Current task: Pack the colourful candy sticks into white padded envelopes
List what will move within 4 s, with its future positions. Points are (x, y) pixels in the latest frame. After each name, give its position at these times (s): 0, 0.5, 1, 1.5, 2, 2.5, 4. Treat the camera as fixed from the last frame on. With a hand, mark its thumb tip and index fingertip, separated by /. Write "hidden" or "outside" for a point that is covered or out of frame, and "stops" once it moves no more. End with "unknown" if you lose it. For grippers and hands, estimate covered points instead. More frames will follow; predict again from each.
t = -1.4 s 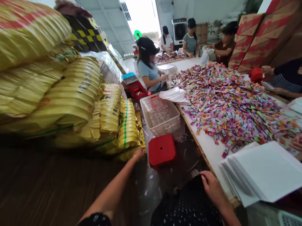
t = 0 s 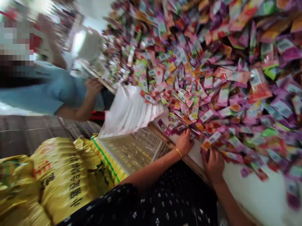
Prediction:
small bunch of candy sticks: hidden hidden hidden hidden hidden (187, 143) (199, 155)
left hand: (193, 142)/(192, 133) (200, 143)/(201, 131) (192, 143)/(191, 137) (186, 140)/(184, 143) unknown
right hand: (205, 153)/(210, 149) (210, 151)/(213, 145) (216, 163)/(222, 156) (205, 151)/(218, 146) (213, 151)/(222, 143) (222, 161)/(226, 153) (201, 169)/(203, 151)

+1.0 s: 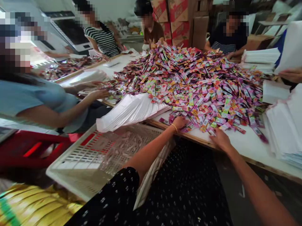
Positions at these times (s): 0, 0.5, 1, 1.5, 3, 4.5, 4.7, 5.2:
small bunch of candy sticks: hidden hidden hidden (187, 118) (198, 121) (202, 114) (208, 111) (205, 113)
right hand: (211, 134)/(213, 130) (201, 124)/(208, 120) (206, 125)/(209, 119) (214, 127)/(214, 125) (203, 130)/(200, 120) unknown

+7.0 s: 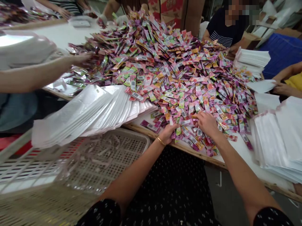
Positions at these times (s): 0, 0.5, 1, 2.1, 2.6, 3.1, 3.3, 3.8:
small bunch of candy sticks: (174, 125) (175, 125) (197, 106) (186, 120) (184, 126) (182, 123) (195, 118) (189, 122)
white padded envelope: hidden hidden hidden outside outside (271, 141) (223, 149) (198, 173)
left hand: (181, 126)/(180, 126) (182, 127)/(181, 128) (207, 113)/(203, 112) (193, 125)/(191, 123) (192, 130)/(189, 127) (191, 119)/(188, 121) (200, 112)/(198, 116) (193, 131)/(191, 120)
right hand: (199, 120)/(195, 116) (209, 108)/(209, 109) (217, 109)/(214, 110) (252, 112)/(249, 106) unknown

